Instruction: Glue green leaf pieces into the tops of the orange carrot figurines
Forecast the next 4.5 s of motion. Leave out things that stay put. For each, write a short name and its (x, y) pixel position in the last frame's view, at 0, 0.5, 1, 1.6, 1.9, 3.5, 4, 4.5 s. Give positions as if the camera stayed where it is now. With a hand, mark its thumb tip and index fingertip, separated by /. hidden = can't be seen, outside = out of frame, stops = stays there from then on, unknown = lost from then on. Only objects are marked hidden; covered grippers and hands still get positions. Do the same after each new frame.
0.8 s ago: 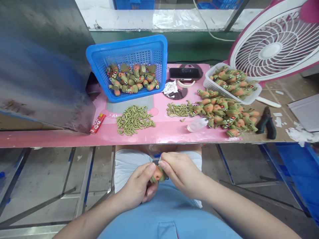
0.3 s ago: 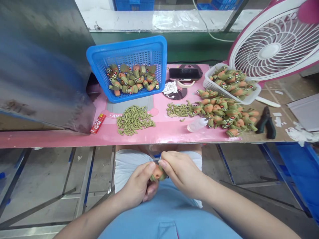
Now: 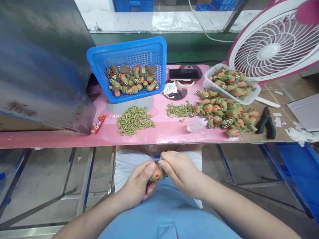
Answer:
orange and green figurine: (158, 173) (154, 169) (156, 171) (157, 173) (157, 158) (157, 162) stops
clear plastic glue bottle: (197, 125) (197, 125) (197, 125) (197, 125) (197, 125) hidden (210, 191) (205, 192)
left hand: (155, 160)/(156, 177) (161, 186)/(153, 172) (165, 189)/(159, 170) (166, 191)/(160, 171) (154, 156)/(155, 164) (155, 147)/(159, 156) (156, 149)/(159, 157) (155, 150)/(158, 158)
right hand: (159, 159)/(167, 171) (169, 173)/(157, 151) (165, 178)/(157, 159) (166, 178)/(158, 165) (165, 161)/(158, 150) unknown

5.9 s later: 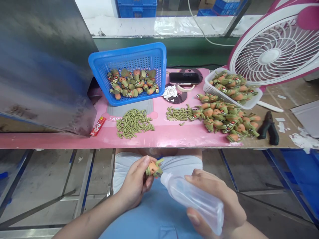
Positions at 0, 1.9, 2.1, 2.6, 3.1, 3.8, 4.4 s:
orange and green figurine: (154, 168) (148, 167) (157, 167) (159, 170) (159, 171) (156, 167) (159, 165)
clear plastic glue bottle: (193, 199) (167, 128) stops
small green leaf piece: (182, 123) (183, 124) (175, 146) (162, 165) (160, 164) (160, 161) (156, 161)
left hand: (153, 154)/(157, 163) (146, 154)/(149, 161) (157, 154)/(159, 163) (159, 154)/(160, 168) (162, 153)/(156, 171) (155, 152)/(156, 161) (153, 166)/(159, 154)
right hand: (195, 205)/(189, 183) (184, 123)/(181, 124) (177, 143)/(174, 143) (164, 162)/(161, 164) (163, 164)/(161, 170) (166, 159)/(163, 155) (164, 173)/(167, 166)

